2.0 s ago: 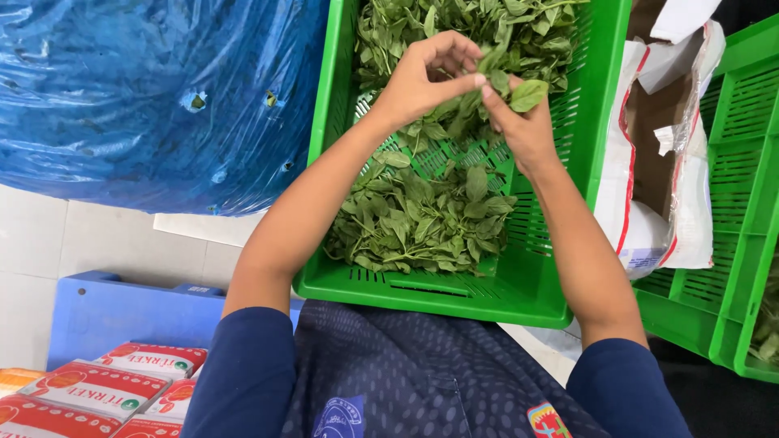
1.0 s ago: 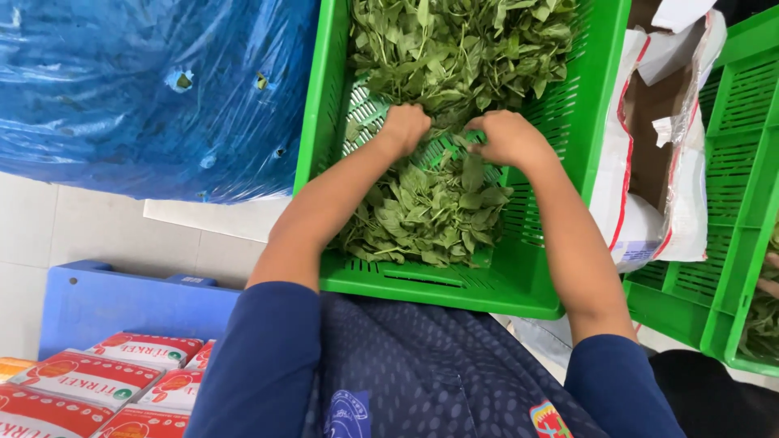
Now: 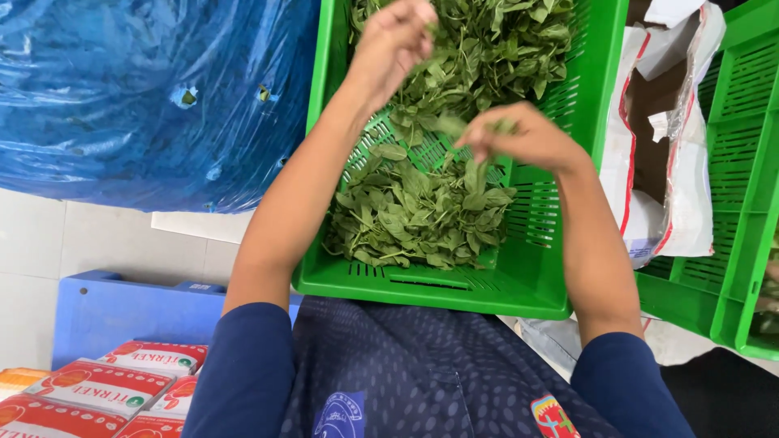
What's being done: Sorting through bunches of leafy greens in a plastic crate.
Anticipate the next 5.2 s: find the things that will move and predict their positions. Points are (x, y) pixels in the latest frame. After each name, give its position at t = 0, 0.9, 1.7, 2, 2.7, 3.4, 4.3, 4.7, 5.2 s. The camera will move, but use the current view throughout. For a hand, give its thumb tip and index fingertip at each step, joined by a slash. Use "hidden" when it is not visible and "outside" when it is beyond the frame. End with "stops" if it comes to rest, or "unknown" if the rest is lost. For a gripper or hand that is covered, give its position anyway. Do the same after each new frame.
small basil sprig: hidden (468, 97) (557, 36) (495, 91) hidden hidden hidden hidden hidden
basil sprig with large pale leaves: hidden hidden (453, 92) (457, 12) (507, 71) hidden hidden hidden hidden
basil sprig with pointed leaf: hidden hidden hidden hidden hidden hidden (494, 103) (444, 147) hidden
left hand: (425, 18)/(429, 18) (465, 50)/(461, 53) (445, 108)/(432, 103) (448, 31)/(444, 34) (461, 64)/(467, 45) outside/(408, 0) (488, 92)/(480, 91) outside/(408, 9) outside/(399, 10)
right hand: (481, 122)/(473, 133) (483, 116)/(488, 119) (543, 66)/(535, 68) (522, 103)/(512, 103) (526, 96)/(525, 86) (376, 118)/(392, 117) (486, 121)/(482, 117) (450, 151)/(449, 147) (420, 51)/(441, 53)

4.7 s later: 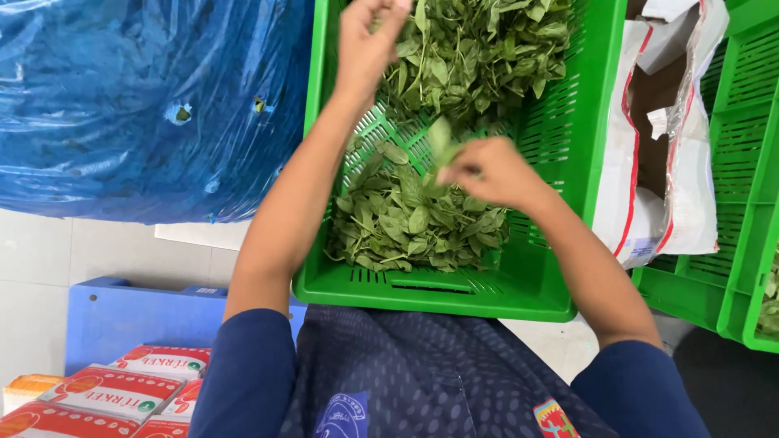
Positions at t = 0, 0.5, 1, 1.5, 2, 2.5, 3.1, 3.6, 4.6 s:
long-stemmed basil sprig: hidden (429, 55) (526, 56) (432, 241) (432, 241) (432, 241) hidden hidden hidden
left hand: outside/(400, 14) outside/(392, 14) (398, 2)/(414, 17) (398, 2)/(382, 31) outside/(381, 28) (477, 44)/(466, 56) (620, 186)/(624, 142) (389, 51)/(388, 45) (433, 77)/(412, 74)
right hand: (446, 156)/(446, 152) (416, 54)/(437, 56) (520, 75)/(515, 72) (450, 180)/(450, 167) (428, 62)/(433, 58) (518, 92)/(513, 92) (641, 147)/(622, 145) (642, 152)/(646, 150) (450, 28)/(454, 56)

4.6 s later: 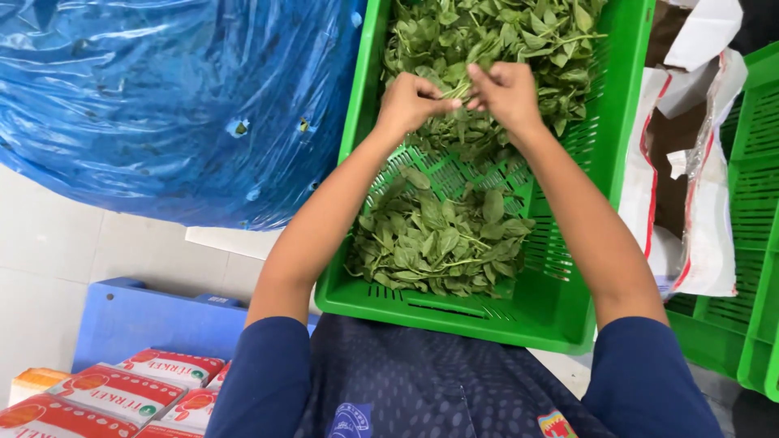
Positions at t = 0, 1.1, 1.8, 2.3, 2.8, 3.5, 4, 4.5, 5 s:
basil sprig with drooping leaves: (484, 67) (547, 75) (518, 101) (496, 113) (492, 111) (441, 215) hidden hidden hidden
pale-stemmed basil sprig: (453, 92) (464, 45) (410, 126) hidden hidden hidden (418, 157) (453, 208) hidden
left hand: (454, 108)/(434, 103) (430, 47)/(432, 43) (429, 79)/(434, 83) (476, 106)/(469, 88) (474, 100)/(471, 94) (458, 78)/(458, 74) (477, 108)/(483, 113) (476, 213)/(482, 199) (428, 150)/(414, 132)
right hand: (474, 64)/(476, 90) (567, 76)/(566, 67) (532, 102)/(527, 94) (504, 110)/(499, 105) (492, 109)/(486, 104) (454, 210)/(441, 190) (489, 114)/(489, 98) (647, 149)/(646, 150) (617, 123)/(623, 114)

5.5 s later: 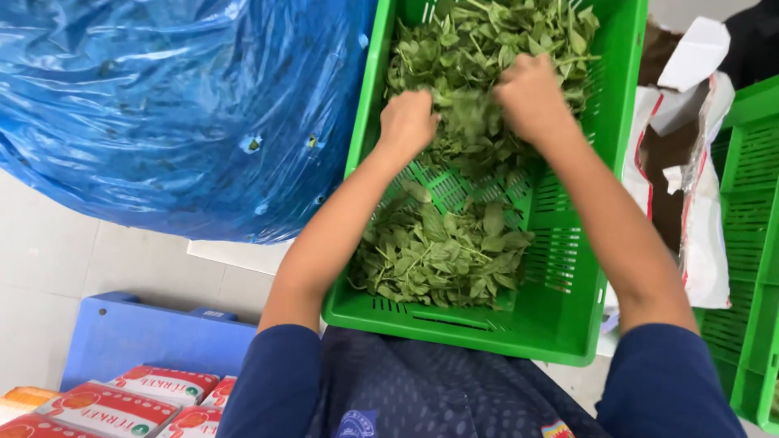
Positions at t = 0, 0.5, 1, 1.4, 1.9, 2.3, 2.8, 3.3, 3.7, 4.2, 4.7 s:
leafy basil sprig: (465, 112) (500, 107) (490, 123) hidden hidden hidden hidden hidden hidden hidden hidden
dark wilted basil sprig: hidden hidden hidden hidden (477, 144) (511, 108) (517, 119) (576, 147) (642, 192) (655, 205) (655, 205)
left hand: (438, 118)/(424, 110) (483, 116)/(487, 97) (433, 113)/(456, 100) (420, 144)/(433, 126) (475, 127)/(471, 126) (499, 106)/(500, 89) (495, 121)/(505, 107) (491, 162)/(488, 169) (465, 229)/(467, 207) (422, 132)/(427, 122) (431, 100)/(435, 95)
right hand: (508, 104)/(503, 102) (497, 140)/(495, 133) (499, 127)/(495, 125) (464, 203)/(454, 172) (466, 148)/(475, 131) (504, 126)/(502, 119) (503, 124)/(500, 121) (565, 134)/(555, 140) (647, 184)/(656, 186) (577, 129)/(568, 122) (479, 117)/(480, 111)

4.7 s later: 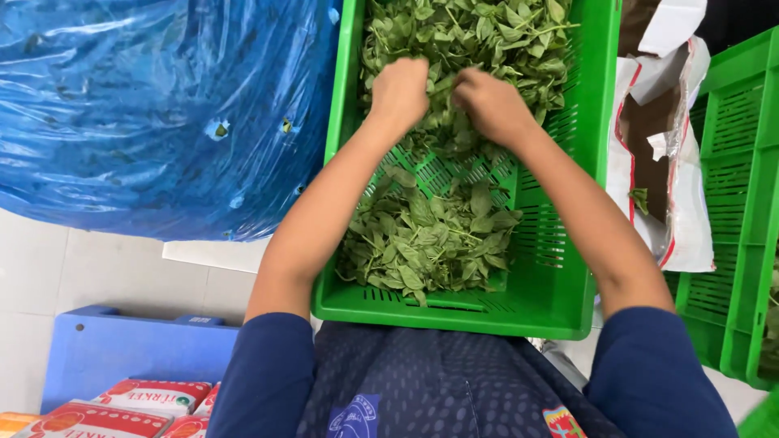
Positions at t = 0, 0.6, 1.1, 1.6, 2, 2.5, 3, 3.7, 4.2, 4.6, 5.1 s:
left hand: (411, 94)/(415, 89) (487, 136)/(472, 115) (441, 43)/(439, 77) (493, 110)/(487, 94) (452, 140)/(456, 135) (472, 134)/(477, 133) (445, 256)/(454, 230) (431, 141)/(428, 137) (471, 263)/(478, 253) (440, 117)/(442, 103) (479, 119)/(474, 116)
right hand: (461, 109)/(462, 103) (488, 119)/(493, 115) (484, 146)/(481, 144) (549, 85)/(533, 110) (663, 170)/(679, 156) (621, 152)/(636, 144) (470, 154)/(489, 149) (494, 246)/(509, 240) (489, 135)/(489, 132) (497, 128)/(494, 137) (478, 141)/(480, 145)

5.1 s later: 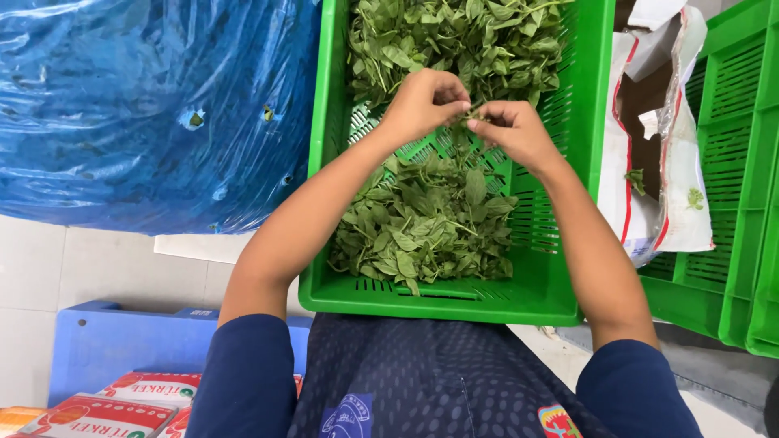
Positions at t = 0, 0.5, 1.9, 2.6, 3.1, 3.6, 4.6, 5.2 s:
thin basil stem scrap: (471, 116) (467, 100) hidden hidden hidden hidden hidden hidden
thick-stemmed basil sprig: hidden hidden hidden hidden hidden (414, 70) (501, 92) (478, 108)
left hand: (471, 106)/(465, 103) (462, 97)/(460, 89) (517, 174)/(532, 143) (446, 74)/(439, 59) (433, 183)/(436, 160) (468, 240)/(458, 223) (488, 83)/(488, 78) (470, 101)/(473, 97)
right hand: (470, 129)/(472, 134) (476, 103)/(477, 96) (518, 137)/(484, 144) (630, 175)/(626, 158) (558, 105)/(545, 93) (400, 79)/(410, 60) (537, 81)/(530, 78) (504, 81)/(489, 82)

